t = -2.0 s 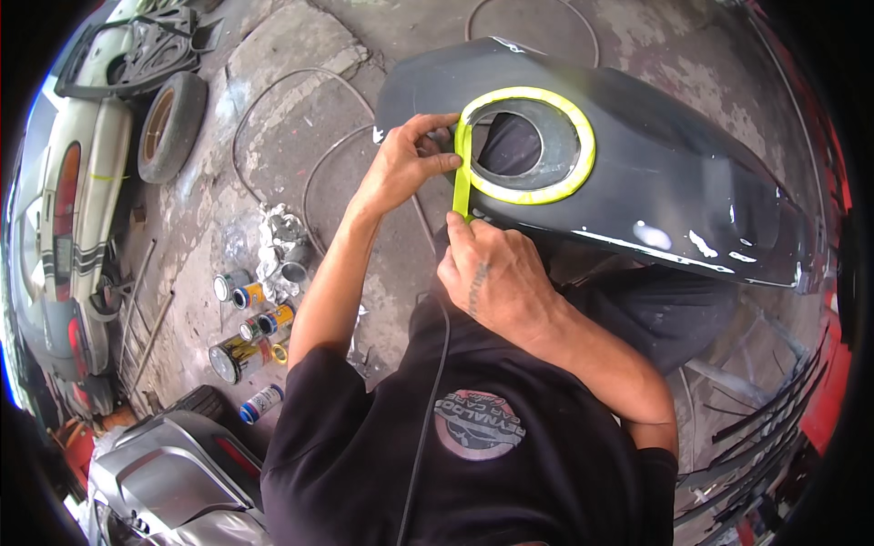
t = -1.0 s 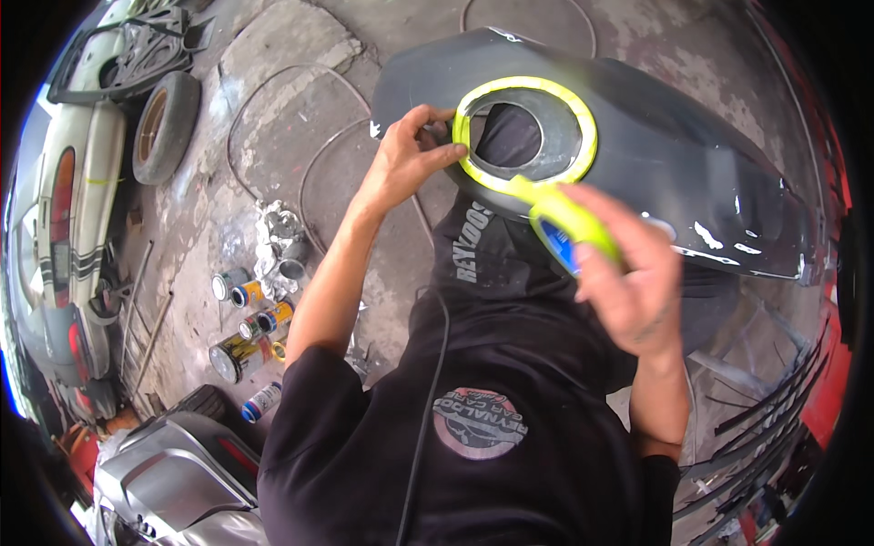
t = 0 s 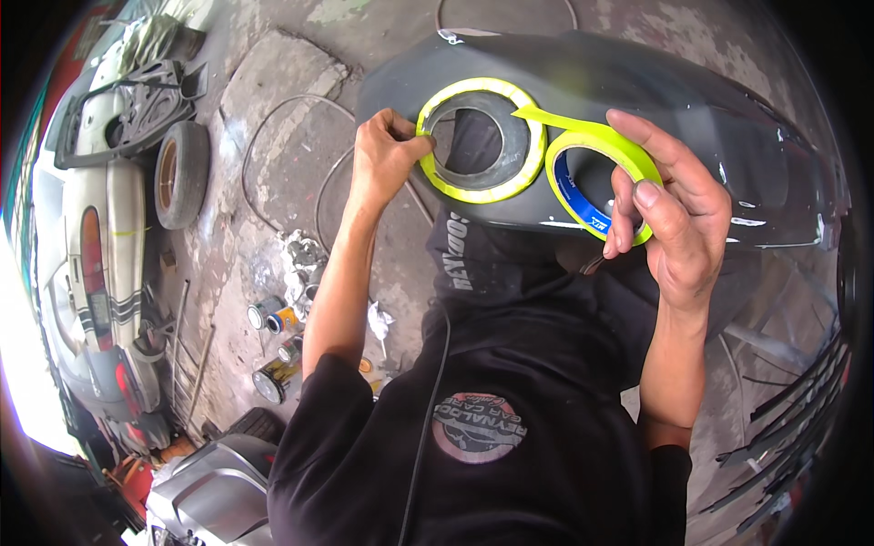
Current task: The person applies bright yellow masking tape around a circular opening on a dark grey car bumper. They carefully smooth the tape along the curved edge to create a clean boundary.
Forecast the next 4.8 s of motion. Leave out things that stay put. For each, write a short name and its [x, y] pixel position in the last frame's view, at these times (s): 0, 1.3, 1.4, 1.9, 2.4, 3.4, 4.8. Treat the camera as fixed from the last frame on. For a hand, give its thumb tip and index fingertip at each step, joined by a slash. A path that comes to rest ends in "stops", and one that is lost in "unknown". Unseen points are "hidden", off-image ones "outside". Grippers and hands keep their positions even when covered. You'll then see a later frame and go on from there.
roll of bright yellow masking tape: [602, 183] [609, 184] [608, 187] [615, 186] [575, 185] hidden hidden
left hand: [428, 141]/[409, 142] [441, 155]/[419, 141] [441, 158]/[418, 138] [432, 135]/[425, 142] [469, 126]/[486, 117] [415, 110]/[413, 107] [434, 130]/[426, 126]
right hand: [642, 185]/[608, 118] [647, 186]/[615, 113] [650, 188]/[618, 113] [663, 180]/[635, 109] [598, 206]/[559, 137] [525, 96]/[523, 83] [480, 79]/[482, 79]

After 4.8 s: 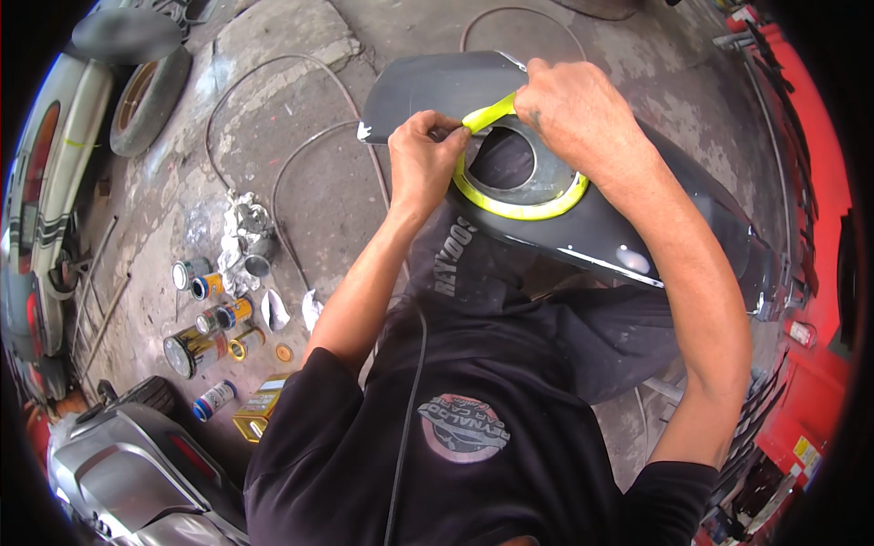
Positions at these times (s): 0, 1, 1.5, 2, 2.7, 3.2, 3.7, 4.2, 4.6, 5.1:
roll of bright yellow masking tape: hidden hidden [604, 131] [691, 142] [696, 197] [689, 205] [655, 186] [615, 158] [578, 180] [585, 226]
left hand: [461, 135]/[453, 129] [484, 113]/[479, 112] [481, 112]/[477, 112] [478, 122]/[470, 112] [462, 141]/[463, 115] [473, 124]/[463, 118] [469, 122]/[464, 100] [502, 127]/[498, 122] [481, 129]/[477, 128] [461, 158]/[440, 134]
right hand: [539, 110]/[539, 111] [544, 97]/[553, 100] [568, 158]/[571, 161] [674, 148]/[663, 109] [704, 188]/[713, 152] [709, 203]/[712, 168] [645, 201]/[639, 168] [603, 171]/[583, 144] [586, 184]/[578, 154] [584, 191]/[587, 189]

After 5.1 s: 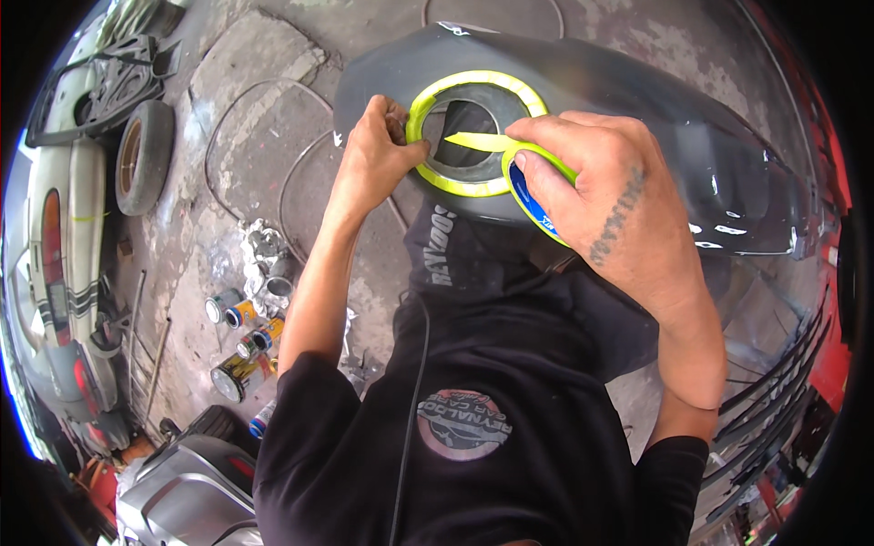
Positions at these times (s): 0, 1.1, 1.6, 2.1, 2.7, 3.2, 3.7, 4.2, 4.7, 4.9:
roll of bright yellow masking tape: [549, 194] [461, 224] [437, 236] [436, 225] [439, 230] [467, 248] [477, 236] [483, 227] [521, 246] [523, 251]
left hand: [427, 144]/[401, 126] [407, 132]/[403, 136] [417, 121]/[412, 116] [416, 122]/[408, 115] [425, 116]/[405, 91] [426, 128]/[408, 100] [428, 142]/[406, 106] [411, 151]/[411, 113] [409, 181]/[434, 159] [415, 186]/[436, 161]
right hand: [537, 154]/[542, 150] [455, 236]/[458, 196] [434, 230]/[437, 194] [428, 225]/[430, 191] [435, 215]/[437, 180] [471, 229]/[468, 200] [479, 204]/[489, 213] [482, 191]/[484, 181] [499, 201]/[504, 197] [496, 211]/[501, 207]

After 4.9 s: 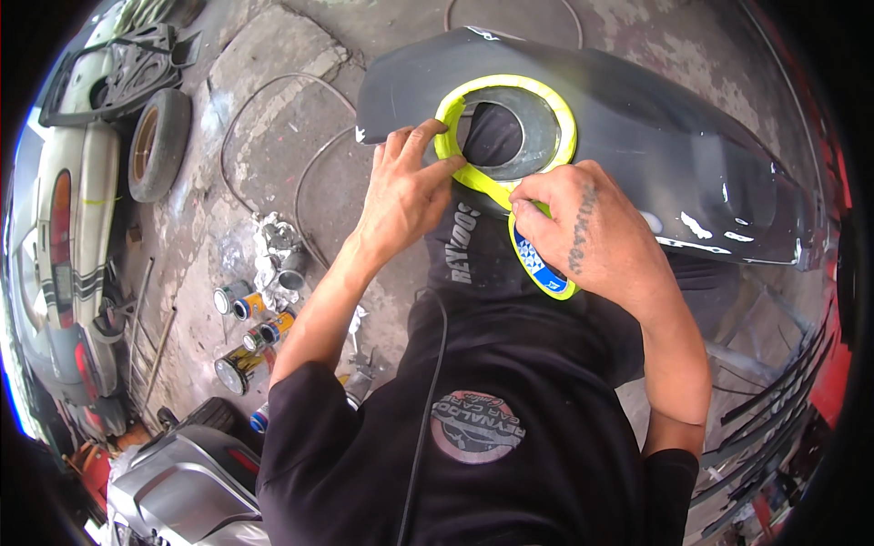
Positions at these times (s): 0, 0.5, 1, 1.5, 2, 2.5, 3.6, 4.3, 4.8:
roll of bright yellow masking tape: [545, 250] [546, 254] [540, 259] [520, 317] [612, 257] [607, 251] [495, 240] [505, 229] [503, 245]
left hand: [439, 183]/[461, 160] [460, 198]/[475, 172] [476, 203]/[493, 184] [467, 209]/[494, 183] [481, 227]/[486, 173] [479, 227]/[488, 177] [437, 173]/[435, 179] [444, 158]/[432, 168] [455, 156]/[441, 160]
right hand: [522, 210]/[525, 208] [527, 219]/[532, 215] [529, 220]/[543, 227] [516, 265]/[522, 273] [621, 245]/[605, 213] [618, 239]/[604, 206] [495, 254]/[492, 210] [500, 233]/[496, 192] [500, 252]/[504, 232]

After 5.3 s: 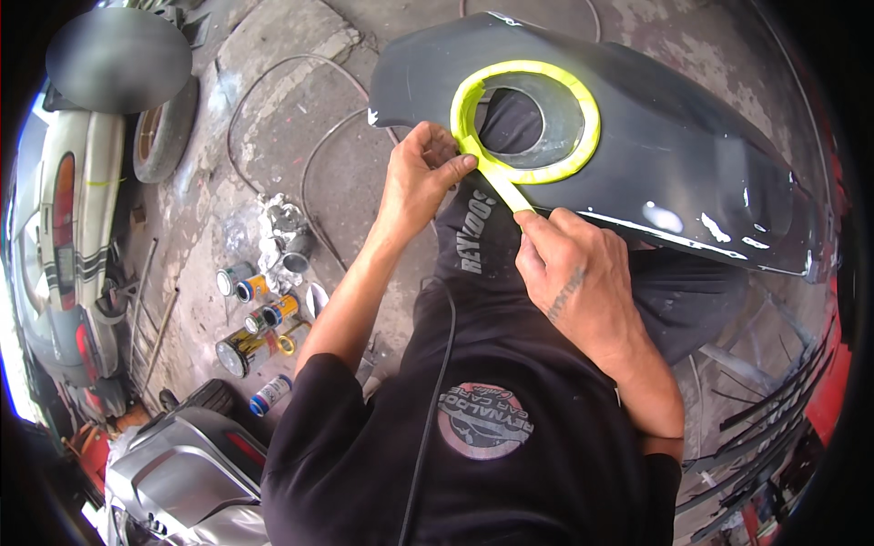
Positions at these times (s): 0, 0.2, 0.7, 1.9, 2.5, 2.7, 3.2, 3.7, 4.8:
roll of bright yellow masking tape: [576, 230] [602, 228] [669, 224] [662, 212] [662, 218] [657, 216] [653, 198] [635, 171] [569, 197]
left hand: [476, 160]/[456, 150] [476, 162]/[457, 158] [481, 153]/[459, 151] [470, 137]/[439, 136] [471, 134]/[443, 115] [465, 104]/[450, 90] [471, 71]/[464, 67] [536, 116]/[529, 109] [500, 135]/[493, 148]
right hand: [527, 245]/[533, 225] [543, 239]/[547, 228] [683, 206]/[669, 170] [683, 201]/[665, 160] [684, 204]/[668, 164] [681, 204]/[665, 164] [661, 187]/[644, 144] [632, 168]/[604, 129] [557, 169]/[551, 142]

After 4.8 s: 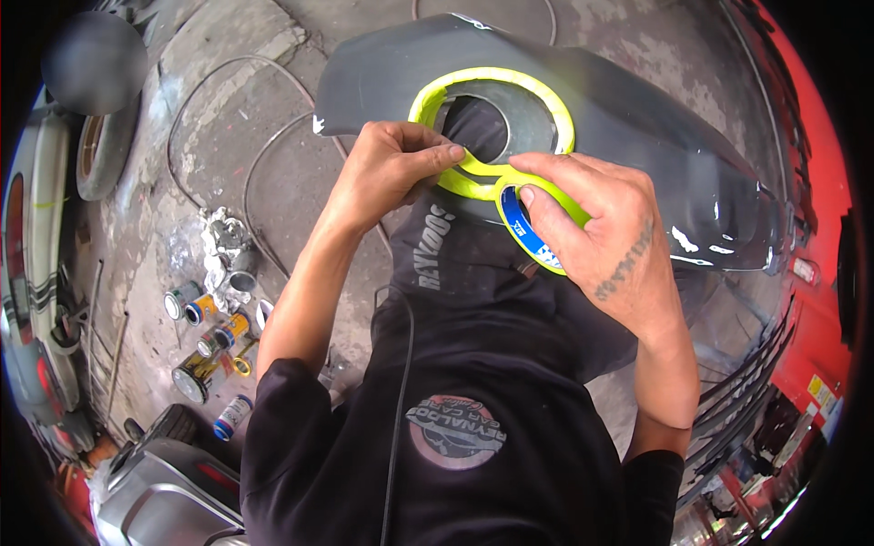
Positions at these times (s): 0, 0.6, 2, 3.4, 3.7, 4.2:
roll of bright yellow masking tape: [544, 222] [550, 251] [554, 260] [507, 337] [603, 287] [607, 265]
left hand: [463, 149]/[453, 160] [450, 147]/[437, 144] [435, 202]/[455, 167] [461, 217]/[499, 194] [449, 183]/[463, 162] [479, 204]/[485, 182]
right hand: [532, 193]/[524, 163] [537, 219]/[534, 199] [540, 225]/[535, 208] [493, 307]/[489, 288] [607, 273]/[598, 233] [618, 256]/[608, 220]

